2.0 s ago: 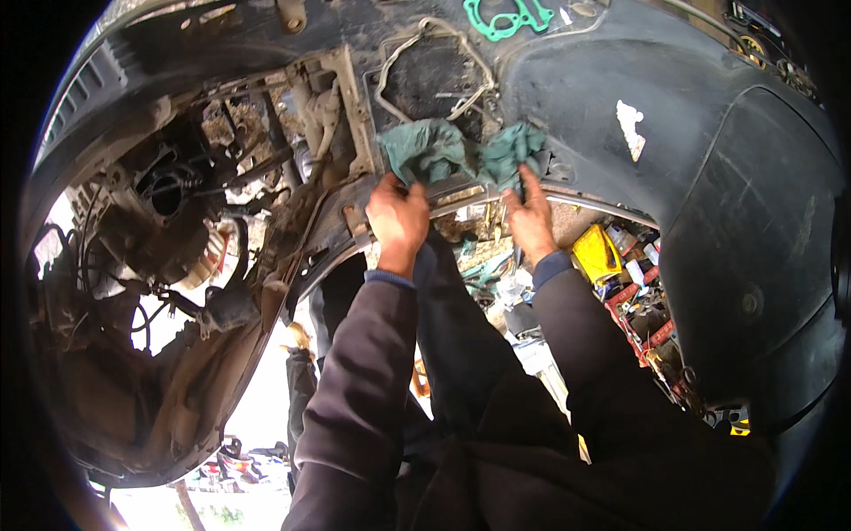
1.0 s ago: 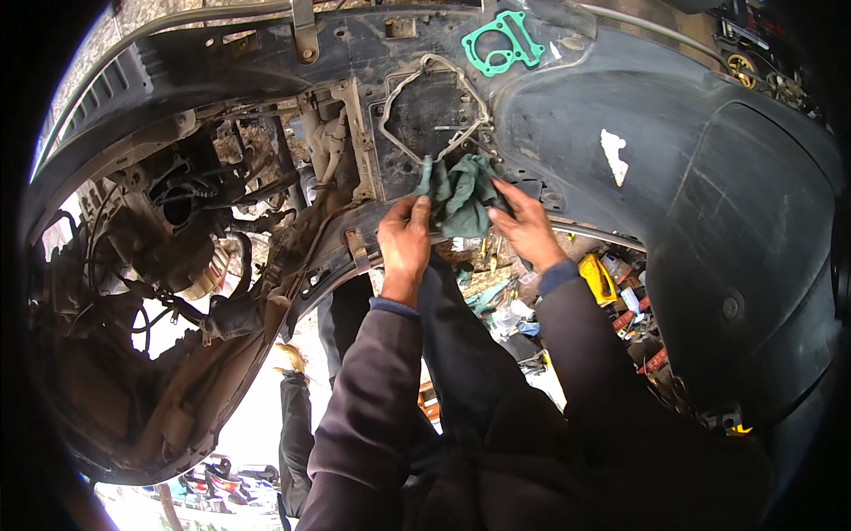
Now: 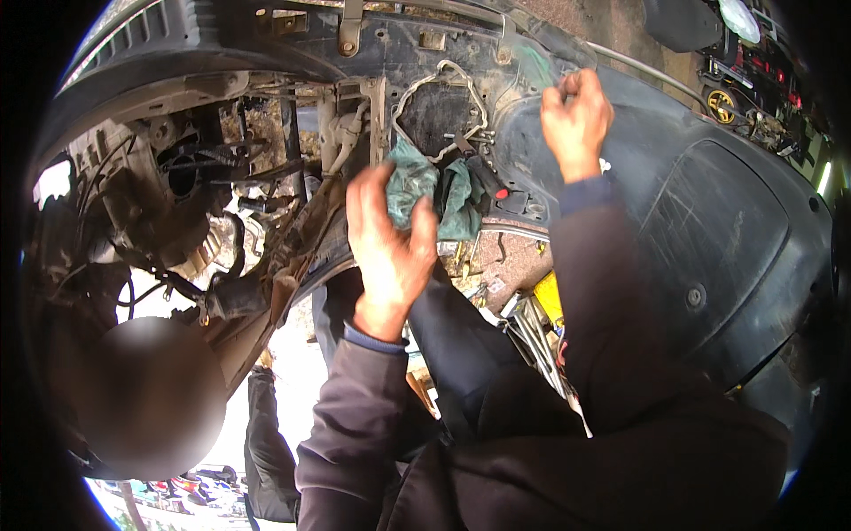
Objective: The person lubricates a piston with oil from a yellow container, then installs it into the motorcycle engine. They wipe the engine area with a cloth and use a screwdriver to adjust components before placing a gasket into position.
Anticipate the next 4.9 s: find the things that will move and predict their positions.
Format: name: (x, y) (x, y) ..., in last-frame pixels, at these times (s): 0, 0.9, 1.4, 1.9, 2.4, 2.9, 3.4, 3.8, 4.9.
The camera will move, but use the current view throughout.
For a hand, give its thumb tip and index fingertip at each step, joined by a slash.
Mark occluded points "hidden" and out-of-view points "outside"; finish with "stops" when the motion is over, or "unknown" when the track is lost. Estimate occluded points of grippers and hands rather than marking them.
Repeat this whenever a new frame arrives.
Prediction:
green cylinder gasket: (535, 66) (380, 311) (330, 443) (316, 517) outside outside outside outside outside
clear plastic bag: (540, 62) (379, 317) (326, 459) outside outside outside outside outside outside
knife with black and red handle: (484, 173) (491, 154) (379, 407) (320, 492) outside outside outside outside outside
left hand: (425, 201)/(393, 160) (342, 282)/(351, 278) (283, 413)/(280, 401) (268, 519)/(258, 514) outside outside outside outside outside
right hand: (554, 92)/(563, 91) (488, 171)/(499, 148) (399, 438)/(357, 410) (347, 520)/(314, 502) outside outside outside outside outside

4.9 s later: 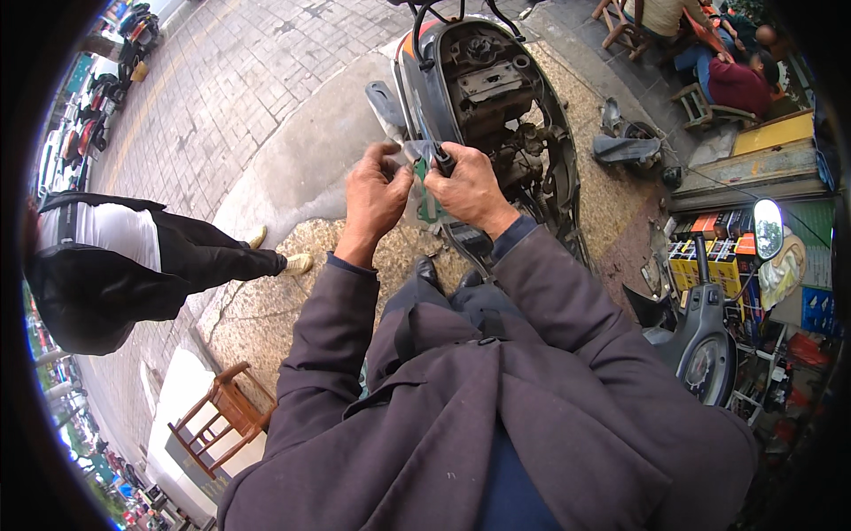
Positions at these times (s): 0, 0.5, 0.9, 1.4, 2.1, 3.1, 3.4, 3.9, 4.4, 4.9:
green cylinder gasket: (423, 190) (428, 182) (441, 213) (431, 216) (484, 234) (442, 255) (406, 262) (350, 277) (361, 283) (378, 272)
clear plastic bag: (420, 175) (425, 175) (441, 209) (435, 210) (485, 228) (440, 252) (403, 261) (365, 276) (336, 359) hidden
knife with black and red handle: (440, 154) (449, 147) (471, 157) (466, 208) (554, 290) hidden hidden hidden hidden hidden
left hand: (403, 167)/(391, 150) (416, 203)/(414, 195) (405, 222)/(402, 221) (401, 215)/(394, 215) (468, 230)/(464, 223) (424, 252)/(419, 248) (391, 265)/(387, 263) (358, 291)/(354, 290) (329, 378)/(328, 378) (357, 339)/(360, 339)
right hand: (430, 172)/(436, 169) (433, 164)/(437, 163) (461, 166)/(470, 165) (471, 209)/(475, 207) (548, 279)/(559, 278) (458, 242)/(455, 240) (424, 248)/(419, 245) (365, 257)/(353, 258) (369, 264)/(368, 262) (390, 257)/(392, 255)

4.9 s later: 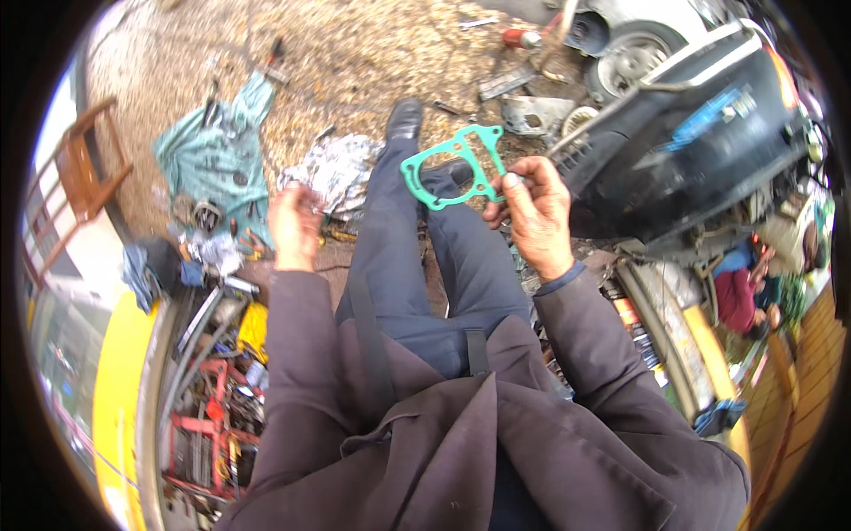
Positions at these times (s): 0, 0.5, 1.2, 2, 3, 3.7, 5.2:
green cylinder gasket: (453, 167) (574, 211) (601, 265) (592, 237) (596, 225) (595, 223) (592, 215)
left hand: (290, 190)/(295, 189) (542, 202)/(537, 203) (582, 264)/(585, 263) (609, 229)/(611, 226) (607, 226)/(604, 224) (604, 225)/(602, 213) (605, 227)/(605, 217)
right hand: (507, 178)/(509, 175) (591, 239)/(589, 231) (609, 272)/(600, 270) (591, 234)/(585, 231) (594, 221)/(587, 216) (595, 223)/(589, 215) (571, 211)/(574, 208)

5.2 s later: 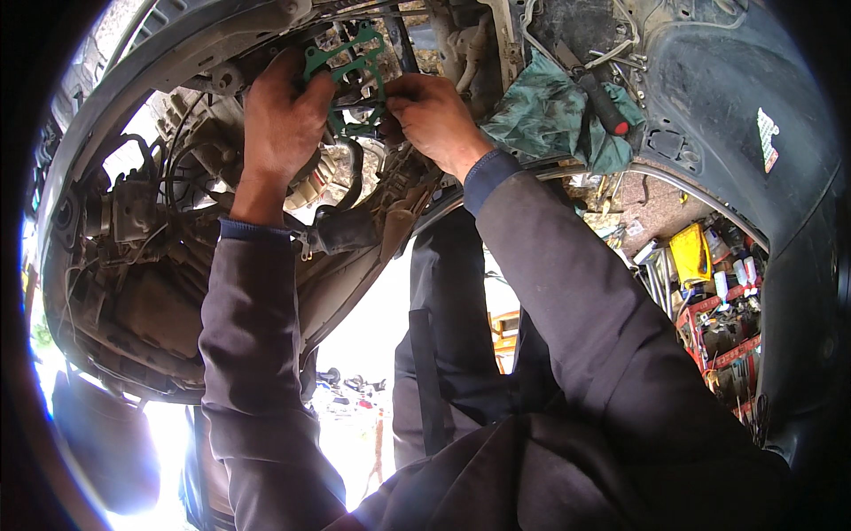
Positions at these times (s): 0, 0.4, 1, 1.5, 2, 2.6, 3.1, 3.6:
left hand: (323, 75)/(315, 71) (318, 72)/(312, 62) (313, 72)/(313, 46) (324, 65)/(320, 48) (331, 61)/(322, 45) (320, 65)/(318, 43) (311, 72)/(314, 39) (321, 71)/(315, 33)
right hand: (387, 105)/(377, 99) (387, 102)/(380, 98) (376, 90)/(377, 83) (372, 78)/(362, 69) (367, 70)/(359, 68) (366, 100)/(377, 85) (377, 93)/(374, 81) (352, 81)/(338, 57)

